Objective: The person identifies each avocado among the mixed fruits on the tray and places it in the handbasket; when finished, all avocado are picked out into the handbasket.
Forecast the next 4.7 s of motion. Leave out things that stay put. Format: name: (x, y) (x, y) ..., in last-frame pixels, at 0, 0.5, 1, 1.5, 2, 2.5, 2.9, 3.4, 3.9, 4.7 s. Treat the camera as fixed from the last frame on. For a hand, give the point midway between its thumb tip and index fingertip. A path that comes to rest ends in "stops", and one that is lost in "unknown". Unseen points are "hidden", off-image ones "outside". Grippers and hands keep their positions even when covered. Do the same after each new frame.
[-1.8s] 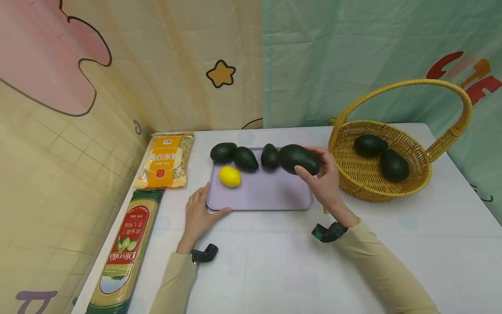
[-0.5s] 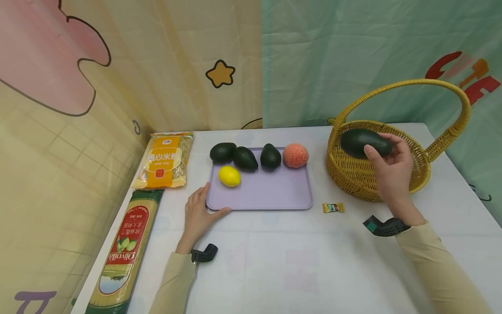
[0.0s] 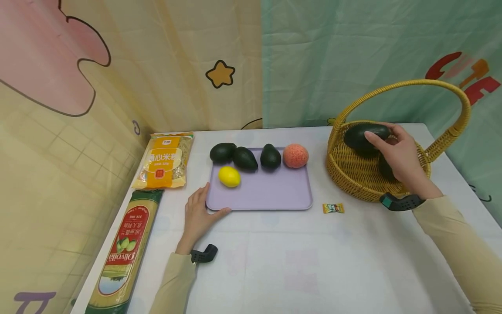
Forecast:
dark green avocado: (366, 137) (359, 135) (352, 138) (350, 141) (350, 139) (351, 139) stops
right hand: (371, 130) (360, 128) (348, 134) (344, 139) (348, 132) (352, 129) (361, 127) (365, 126) (367, 126) (372, 121)

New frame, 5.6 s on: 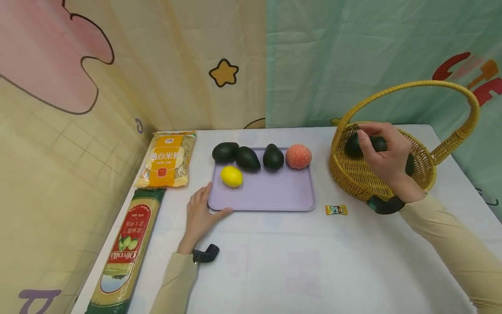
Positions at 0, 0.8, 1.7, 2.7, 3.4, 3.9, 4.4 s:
dark green avocado: (273, 158) (273, 158) (272, 158) (271, 158) (271, 157) (268, 148) (267, 140)
right hand: (363, 128) (287, 142) (263, 153) (264, 160) (263, 158) (259, 149) (258, 139)

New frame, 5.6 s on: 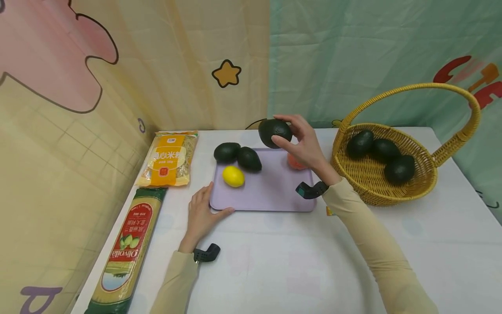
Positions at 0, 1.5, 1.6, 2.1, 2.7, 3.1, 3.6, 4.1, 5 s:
dark green avocado: (275, 133) (347, 133) (352, 135) (378, 141) (375, 144) (372, 151) (369, 158) (370, 158) (374, 167)
right hand: (273, 128) (353, 124) (358, 125) (386, 130) (381, 136) (375, 142) (365, 151) (373, 149) (376, 152)

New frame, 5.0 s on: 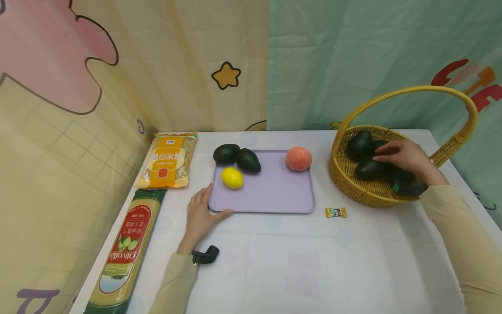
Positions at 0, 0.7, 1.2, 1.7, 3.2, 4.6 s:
right hand: (375, 153) (375, 153) (377, 147) (378, 146) (295, 167) (253, 159)

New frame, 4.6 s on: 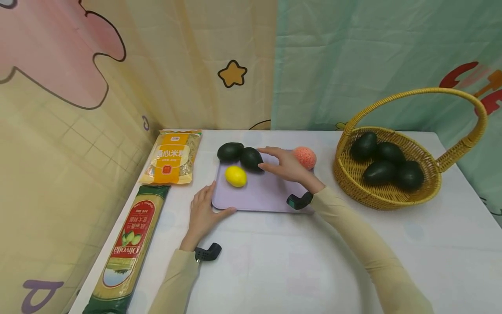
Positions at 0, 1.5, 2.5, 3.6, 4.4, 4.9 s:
dark green avocado: (252, 160) (253, 159) (260, 166) (265, 167) (277, 159) (287, 157)
right hand: (257, 158) (248, 157) (254, 165) (258, 166) (269, 155) (282, 153)

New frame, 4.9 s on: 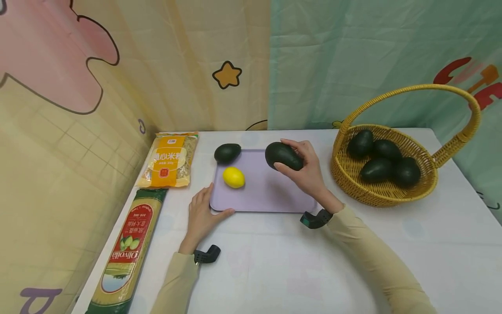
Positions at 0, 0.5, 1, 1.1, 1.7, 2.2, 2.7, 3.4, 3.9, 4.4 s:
dark green avocado: (284, 157) (300, 152) (317, 151) (321, 151) (352, 147) (368, 143) (383, 134) (363, 145) (354, 152) (352, 152)
right hand: (278, 153) (296, 146) (315, 143) (321, 142) (354, 140) (372, 139) (388, 131) (360, 140) (349, 149) (346, 144)

